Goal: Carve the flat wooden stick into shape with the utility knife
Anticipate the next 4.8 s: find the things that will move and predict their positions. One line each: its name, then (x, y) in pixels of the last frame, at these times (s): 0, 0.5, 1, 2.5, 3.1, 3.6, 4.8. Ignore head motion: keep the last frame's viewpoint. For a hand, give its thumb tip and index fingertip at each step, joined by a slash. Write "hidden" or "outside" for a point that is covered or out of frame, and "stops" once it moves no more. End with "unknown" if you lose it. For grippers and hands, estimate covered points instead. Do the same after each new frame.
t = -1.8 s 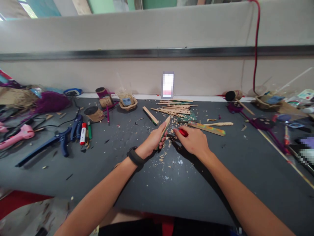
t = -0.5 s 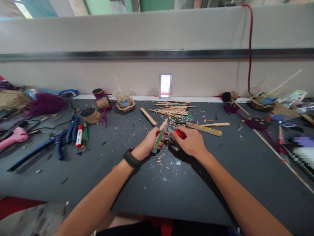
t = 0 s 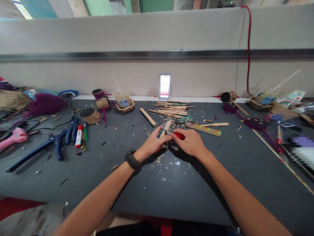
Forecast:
left hand: (172, 136)/(169, 131) (175, 132)/(171, 138) (178, 133)/(170, 138) (173, 129)/(167, 139) (177, 133)/(168, 138) (177, 134)/(166, 142) unknown

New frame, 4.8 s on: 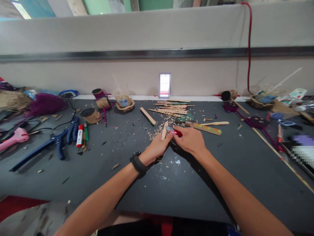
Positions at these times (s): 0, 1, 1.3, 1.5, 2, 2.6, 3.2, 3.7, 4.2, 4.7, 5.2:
red utility knife: (177, 132) (179, 133) (180, 136) (179, 138) (176, 138) (183, 131) (180, 134) (180, 134) (179, 134) (179, 135) (178, 137)
right hand: (173, 133)/(173, 131) (173, 132)/(175, 133) (173, 135)/(175, 140) (173, 137)/(175, 142) (171, 135)/(174, 138) (175, 127)/(177, 132) (171, 131)/(173, 136) (170, 131)/(174, 139) stops

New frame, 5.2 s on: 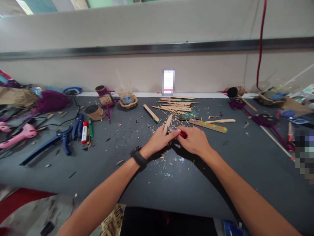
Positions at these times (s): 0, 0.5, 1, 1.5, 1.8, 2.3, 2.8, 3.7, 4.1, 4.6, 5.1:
red utility knife: (182, 134) (181, 135) (185, 133) (183, 130) (184, 135) (182, 134) (182, 136) (182, 133) (180, 135) (189, 126) (190, 127)
left hand: (180, 130)/(173, 133) (180, 130)/(174, 137) (183, 132)/(178, 137) (181, 129)/(174, 138) (184, 132)/(172, 138) (182, 132)/(177, 137) (181, 131)/(173, 138) (179, 128)/(175, 136) (179, 129)/(171, 136) (171, 124)/(174, 133) (173, 123)/(172, 122)
right hand: (176, 133)/(177, 137) (176, 133)/(177, 136) (177, 132)/(176, 135) (178, 130)/(178, 129) (176, 134)/(176, 139) (177, 132)/(177, 131) (175, 134)/(177, 139) (176, 131)/(177, 134) (175, 131)/(176, 134) (181, 123)/(182, 128) (180, 122)/(182, 127)

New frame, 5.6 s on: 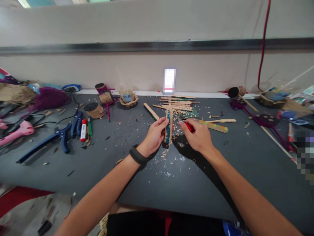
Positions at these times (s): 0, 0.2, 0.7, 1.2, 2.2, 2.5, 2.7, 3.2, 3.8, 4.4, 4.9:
flat wooden stick with green paint and pointed tip: (169, 127) (168, 127) (168, 128) (170, 124) (168, 130) (169, 129) (169, 129) (169, 128) (165, 127) (163, 130) (166, 115)
red utility knife: (188, 127) (188, 127) (186, 129) (185, 133) (182, 134) (185, 134) (185, 134) (185, 134) (179, 134) (185, 130) (181, 130)
left hand: (171, 119)/(172, 120) (171, 119)/(172, 121) (172, 121)/(172, 122) (181, 129)/(174, 131) (181, 132)/(176, 138) (182, 133)/(174, 138) (181, 131)/(173, 138) (182, 131)/(173, 138) (180, 129)/(169, 137) (157, 118)/(163, 120) (166, 115)/(170, 115)
right hand: (179, 123)/(181, 127) (178, 124)/(180, 128) (177, 126)/(178, 129) (176, 131)/(176, 132) (177, 132)/(177, 134) (178, 132)/(176, 137) (177, 132)/(176, 136) (177, 133)/(176, 137) (176, 129)/(178, 134) (173, 128)/(178, 133) (169, 133)/(170, 126)

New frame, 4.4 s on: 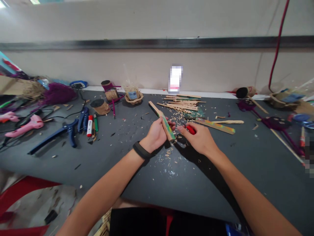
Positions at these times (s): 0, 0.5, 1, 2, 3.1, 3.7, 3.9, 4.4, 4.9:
flat wooden stick with green paint and pointed tip: (167, 128) (171, 114) (173, 113) (174, 117) (173, 127) (174, 123) (173, 126) (174, 123) (172, 125)
left hand: (162, 116)/(168, 119) (171, 113)/(175, 113) (174, 116)/(178, 113) (173, 118)/(175, 112) (173, 117)/(175, 124) (187, 126)/(178, 131) (183, 126)/(176, 134) (188, 128)/(178, 134) (187, 127)/(175, 135)
right hand: (177, 127)/(182, 132) (174, 131)/(175, 124) (174, 130)/(175, 123) (174, 129)/(177, 123) (182, 125)/(181, 125) (182, 129)/(180, 126) (182, 127)/(182, 124) (181, 130)/(178, 130) (181, 130)/(178, 129)

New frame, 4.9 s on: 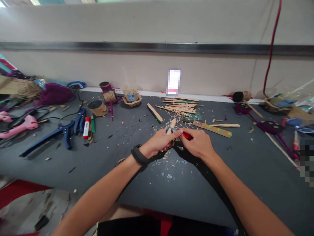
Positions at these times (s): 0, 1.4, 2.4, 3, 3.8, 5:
red utility knife: (186, 135) (188, 132) (188, 133) (190, 130) (187, 133) (188, 133)
left hand: (185, 130)/(173, 138) (179, 130)/(177, 130) (185, 129)/(176, 135) (184, 128)/(178, 133) (186, 129)/(177, 134) (183, 128)/(175, 130)
right hand: (179, 133)/(177, 132) (179, 129)/(179, 129) (180, 131)/(179, 128) (182, 127)/(182, 125) (180, 131)/(177, 131) (180, 130)/(178, 132)

